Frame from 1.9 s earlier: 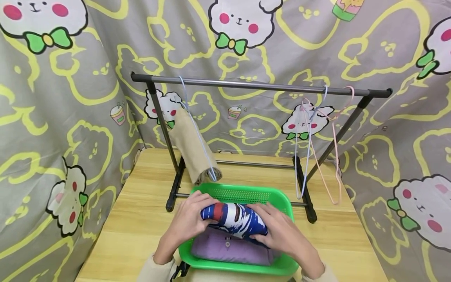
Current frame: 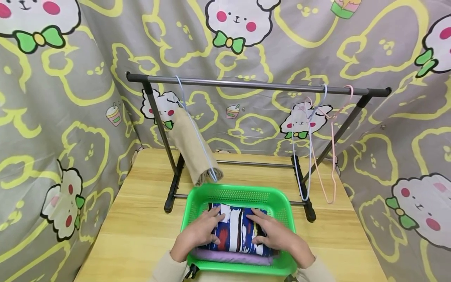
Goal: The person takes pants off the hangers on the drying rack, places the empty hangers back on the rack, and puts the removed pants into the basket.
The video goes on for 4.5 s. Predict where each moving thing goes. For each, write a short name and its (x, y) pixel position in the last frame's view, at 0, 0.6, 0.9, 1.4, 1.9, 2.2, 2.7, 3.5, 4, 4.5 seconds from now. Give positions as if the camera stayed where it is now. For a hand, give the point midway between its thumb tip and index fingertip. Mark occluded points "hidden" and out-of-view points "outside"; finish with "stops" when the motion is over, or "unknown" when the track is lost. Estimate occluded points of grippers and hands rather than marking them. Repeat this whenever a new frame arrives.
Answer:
blue, white and red patterned pants: (235, 230) (239, 234) (227, 241) stops
beige pants: (194, 148) (194, 148) (194, 148) (194, 148) (194, 148) (191, 150) (189, 153) (200, 151) (207, 178) (227, 197)
light blue hanger: (192, 125) (192, 125) (192, 125) (192, 125) (190, 126) (190, 124) (191, 123) (207, 113) (213, 139) (228, 161)
left hand: (222, 231) (223, 231) (216, 224) (175, 179) (156, 134) (156, 123) (159, 126) (159, 126) (159, 127) (161, 149)
right hand: (250, 230) (249, 229) (242, 205) (215, 173) (202, 161) (202, 160) (204, 159) (230, 159) (247, 185) (270, 206)

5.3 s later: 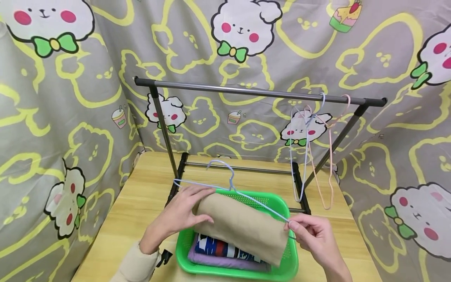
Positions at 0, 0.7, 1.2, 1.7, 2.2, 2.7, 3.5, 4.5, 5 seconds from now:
beige pants: (240, 226) (244, 237) (241, 235) (241, 229) (239, 223) (232, 222) (221, 214) (215, 213) (217, 214)
light blue hanger: (233, 192) (230, 203) (230, 201) (228, 198) (218, 195) (225, 195) (267, 173) (278, 130) (286, 135)
left hand: (214, 207) (221, 230) (222, 222) (220, 215) (220, 209) (214, 210) (196, 206) stops
right hand: (291, 228) (293, 232) (291, 231) (285, 228) (269, 221) (271, 221) (293, 210) (290, 166) (290, 168)

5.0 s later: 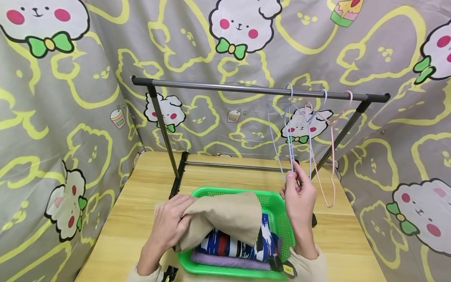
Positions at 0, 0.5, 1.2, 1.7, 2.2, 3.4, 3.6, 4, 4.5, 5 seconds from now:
beige pants: (218, 214) (222, 216) (224, 222) (229, 228) (237, 224) (238, 201) (238, 206) (239, 216) (235, 224) (235, 224)
light blue hanger: (287, 133) (282, 141) stops
left hand: (196, 208) (199, 208) (211, 213) (220, 220) (229, 223) (225, 201) (226, 206) (229, 222) (223, 218) (223, 219)
right hand: (291, 166) (301, 174) (239, 221) (247, 227) (255, 224) (256, 204) (255, 209) (254, 229) (247, 223) (246, 224)

